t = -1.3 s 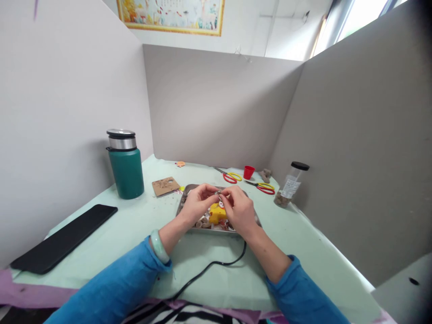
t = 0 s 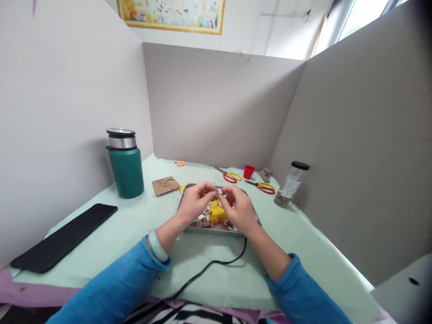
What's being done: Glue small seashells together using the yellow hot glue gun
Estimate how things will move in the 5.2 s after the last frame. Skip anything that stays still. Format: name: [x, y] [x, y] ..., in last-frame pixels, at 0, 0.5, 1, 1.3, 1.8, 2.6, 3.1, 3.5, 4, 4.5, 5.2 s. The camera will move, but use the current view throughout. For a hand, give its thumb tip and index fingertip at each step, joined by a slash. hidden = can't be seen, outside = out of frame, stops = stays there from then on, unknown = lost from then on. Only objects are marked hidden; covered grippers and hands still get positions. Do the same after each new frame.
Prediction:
yellow hot glue gun: [217, 213] [217, 213] [217, 213] [217, 213] [217, 213] [217, 213] [220, 212] [233, 191] [237, 187] stops
small glued seashell cluster: [219, 192] [219, 193] [217, 192] [217, 192] [219, 193] [215, 193] [209, 188] [202, 183] [207, 186] stops
left hand: [217, 193]/[217, 192] [214, 196]/[218, 196] [217, 194]/[214, 195] [217, 193]/[212, 192] [216, 194]/[214, 195] [215, 192]/[212, 192] [210, 187]/[205, 187] [203, 181]/[198, 182] [211, 187]/[207, 188] [210, 188]/[209, 188] [211, 190]/[209, 191]
right hand: [222, 196]/[222, 194] [222, 196]/[221, 192] [221, 196]/[220, 193] [223, 196]/[220, 191] [223, 195]/[222, 192] [220, 197]/[214, 189] [223, 220]/[225, 208] [232, 197]/[228, 189] [233, 198]/[223, 197] [232, 202]/[225, 203] [234, 202]/[225, 203]

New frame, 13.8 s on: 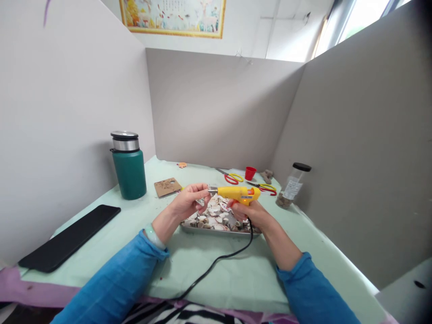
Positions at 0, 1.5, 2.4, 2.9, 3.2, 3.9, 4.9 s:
yellow hot glue gun: [239, 193] [212, 220] stops
small glued seashell cluster: [209, 189] [212, 186] [232, 196] [228, 195] [231, 192] [227, 199] [221, 201]
metal tray of seashells: [220, 213] [220, 213] [209, 214] [188, 217] stops
left hand: [210, 193]/[207, 195] [216, 188]/[213, 191] [187, 201]/[184, 203] [203, 204]/[201, 208] [214, 198]/[211, 200] [218, 197]/[219, 197] [169, 186]/[166, 185]
right hand: [232, 205]/[228, 206] [214, 201]/[215, 200] [234, 196]/[234, 198] [228, 194]/[229, 195] [234, 193]/[233, 192] [230, 201]/[228, 200] [224, 204]/[222, 203]

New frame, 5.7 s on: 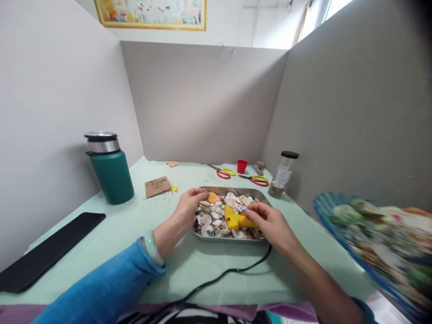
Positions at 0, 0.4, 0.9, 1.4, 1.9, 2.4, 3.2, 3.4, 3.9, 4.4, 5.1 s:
small glued seashell cluster: [243, 209] [229, 212] [208, 217] [206, 216] [216, 198] [223, 198] [197, 198] [200, 196] stops
metal tray of seashells: [233, 214] [244, 216] [243, 214] [240, 215] [240, 215] [247, 216] [199, 216] stops
left hand: [210, 196]/[206, 196] [217, 198]/[214, 197] [207, 197]/[206, 197] [207, 198]/[206, 197] [207, 195]/[207, 195] [211, 202]/[214, 203] [164, 208]/[165, 211] [184, 199]/[185, 200] [194, 192]/[196, 193] [194, 192]/[197, 193] [196, 195]/[198, 196]
right hand: [246, 210]/[245, 213] [232, 216]/[231, 215] [211, 222]/[210, 220] [210, 222]/[208, 219] [219, 200]/[217, 201] [224, 200]/[225, 198] [199, 201]/[198, 199] [201, 198]/[202, 198] [203, 190]/[203, 195] [200, 191]/[200, 190] [201, 196]/[198, 193]

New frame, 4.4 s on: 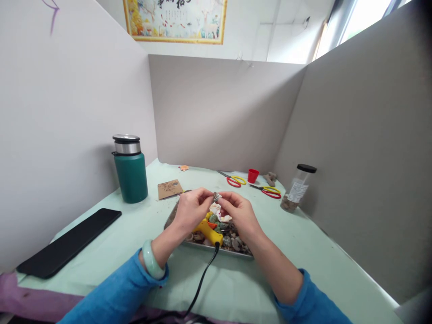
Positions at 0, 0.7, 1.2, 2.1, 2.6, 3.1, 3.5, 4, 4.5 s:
small glued seashell cluster: [217, 197] [216, 200] [209, 198] [210, 198] [212, 192] [206, 190] [210, 189] [213, 189] [207, 188]
blue scalloped plate: [340, 240] [340, 240] [340, 240] [296, 235] [292, 235] stops
left hand: [211, 198]/[213, 199] [212, 201]/[214, 202] [208, 201]/[210, 202] [209, 201]/[209, 201] [211, 196]/[211, 196] [207, 195]/[206, 195] [210, 194]/[209, 192] [213, 194]/[211, 193] [208, 192]/[206, 191]
right hand: [219, 198]/[217, 196] [219, 202]/[215, 200] [228, 214]/[225, 204] [276, 244]/[276, 249] [261, 217]/[260, 219] [253, 220]/[248, 219] [250, 205]/[249, 203] [236, 218]/[231, 218] [230, 200]/[225, 202]

